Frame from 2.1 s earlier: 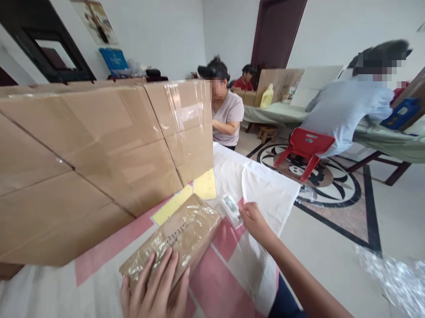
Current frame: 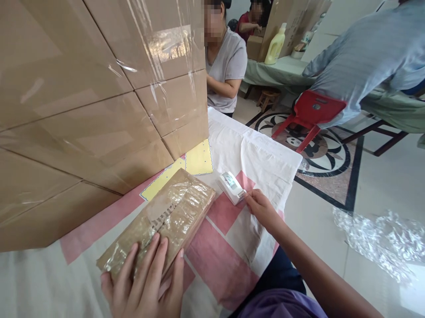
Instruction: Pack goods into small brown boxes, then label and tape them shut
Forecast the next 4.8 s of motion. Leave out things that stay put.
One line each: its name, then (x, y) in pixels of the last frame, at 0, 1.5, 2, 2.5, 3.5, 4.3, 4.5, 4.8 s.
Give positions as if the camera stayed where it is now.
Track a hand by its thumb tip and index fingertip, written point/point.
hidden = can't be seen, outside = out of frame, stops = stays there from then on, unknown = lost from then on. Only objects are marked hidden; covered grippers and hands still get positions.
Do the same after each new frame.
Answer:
small taped brown box: (161, 224) (164, 226) (167, 228) (170, 230) (195, 238) (161, 247) (172, 239) (173, 237)
right hand: (243, 191)/(249, 204) (242, 195)/(249, 205) (244, 197)/(251, 204) (266, 196)/(268, 198) (236, 243)/(235, 242) (199, 228)/(181, 211) (200, 230)/(184, 213) (200, 230)/(184, 214)

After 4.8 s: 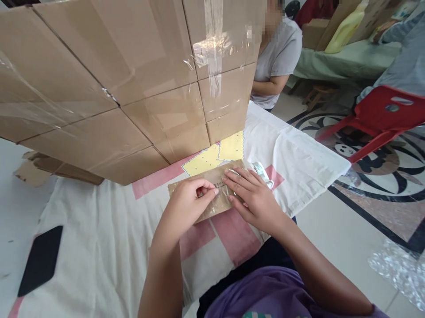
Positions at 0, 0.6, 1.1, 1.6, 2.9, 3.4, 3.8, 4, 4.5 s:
small taped brown box: (212, 192) (213, 191) (212, 189) (212, 190) (302, 120) (280, 118) (280, 120) (286, 116) (282, 114)
left hand: (216, 189)/(216, 198) (215, 186)/(214, 194) (214, 184)/(210, 187) (219, 190)/(210, 182) unknown
right hand: (231, 195)/(220, 181) (230, 193)/(220, 180) (230, 192)/(221, 179) (230, 193)/(221, 181) (306, 145)/(335, 119) (281, 130)/(299, 120) (280, 128)/(297, 118) (282, 130)/(298, 118) (283, 125)/(297, 113)

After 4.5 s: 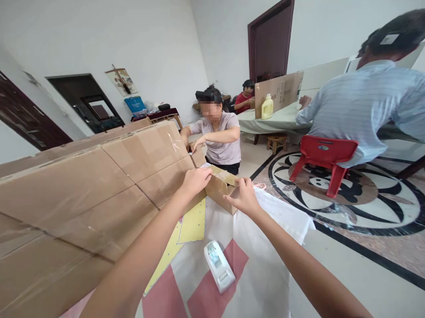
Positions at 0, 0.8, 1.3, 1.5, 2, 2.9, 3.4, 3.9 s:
left hand: (210, 176)/(211, 178) (211, 179)/(213, 175) (208, 180)/(210, 179) (209, 180)/(210, 180) (211, 182)/(212, 183) (214, 176)/(216, 177) (222, 183)/(225, 179) (223, 185)/(227, 182)
right hand: (225, 196)/(235, 183) (224, 182)/(223, 188) (220, 185)/(220, 190) (221, 185)/(220, 190) (222, 185)/(221, 190) (228, 187)/(232, 180) (231, 188)/(232, 180) (232, 189)/(231, 183)

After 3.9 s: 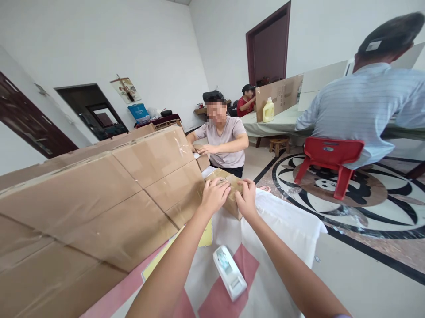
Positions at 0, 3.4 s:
small taped brown box: (227, 192) (224, 217)
left hand: (230, 189)/(233, 186) outside
right hand: (239, 192)/(238, 186) (211, 238)/(196, 216)

